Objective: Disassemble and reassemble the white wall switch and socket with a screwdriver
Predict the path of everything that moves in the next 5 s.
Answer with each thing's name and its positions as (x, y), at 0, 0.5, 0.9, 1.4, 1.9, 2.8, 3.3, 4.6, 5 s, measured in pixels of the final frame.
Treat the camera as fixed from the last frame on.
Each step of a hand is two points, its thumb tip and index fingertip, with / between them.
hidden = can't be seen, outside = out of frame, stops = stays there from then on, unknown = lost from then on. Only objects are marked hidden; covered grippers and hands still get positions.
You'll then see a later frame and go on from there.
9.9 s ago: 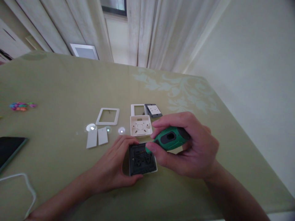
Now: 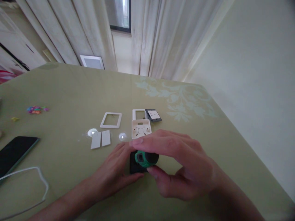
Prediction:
green and black screwdriver: (144, 158) (149, 148) (170, 139) hidden hidden hidden (161, 133) (139, 156) (142, 153)
black switch module in white box: (138, 165) (140, 157) (141, 157) (140, 156) (141, 157) (141, 157) (145, 159) (142, 165) (143, 161)
left hand: (140, 172)/(144, 148) (137, 168)/(138, 141) (131, 168)/(138, 145) (135, 168)/(137, 143) (134, 168)/(138, 143) (131, 168)/(139, 143) (138, 172)/(144, 145) (144, 173)/(147, 147) (143, 171)/(145, 148)
right hand: (152, 167)/(134, 148) (158, 156)/(145, 133) (173, 145)/(149, 133) (141, 175)/(138, 142) (144, 168)/(141, 146) (141, 165)/(139, 147) (166, 140)/(163, 129) (146, 169)/(128, 148) (136, 166)/(137, 148)

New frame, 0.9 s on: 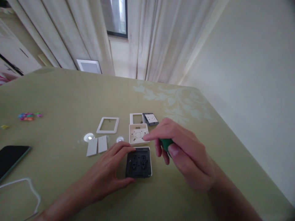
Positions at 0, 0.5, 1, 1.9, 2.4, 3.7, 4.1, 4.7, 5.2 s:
green and black screwdriver: (166, 145) hidden hidden hidden (157, 140) (135, 164) (139, 160) (137, 157) (136, 155)
black switch module in white box: (139, 163) (138, 162) (139, 162) (139, 162) (143, 165) (140, 171) (141, 166) (144, 174) (146, 164)
left hand: (129, 174)/(135, 150) (133, 175)/(134, 148) (131, 175)/(135, 148) (129, 174)/(136, 148) (136, 179)/(141, 150) (142, 179)/(145, 152) (141, 177)/(143, 152) (141, 174)/(143, 154) (142, 175)/(142, 151)
right hand: (169, 151)/(145, 139) (138, 182)/(135, 147) (142, 174)/(139, 150) (139, 171)/(137, 152) (162, 147)/(159, 135) (143, 177)/(124, 157) (132, 174)/(134, 155) unknown

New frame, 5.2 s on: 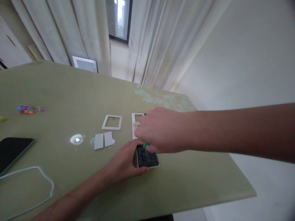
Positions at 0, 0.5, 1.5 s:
green and black screwdriver: (146, 144) (151, 140) hidden
right hand: (148, 142)/(147, 140) (149, 142)/(151, 136) (157, 146)/(162, 150)

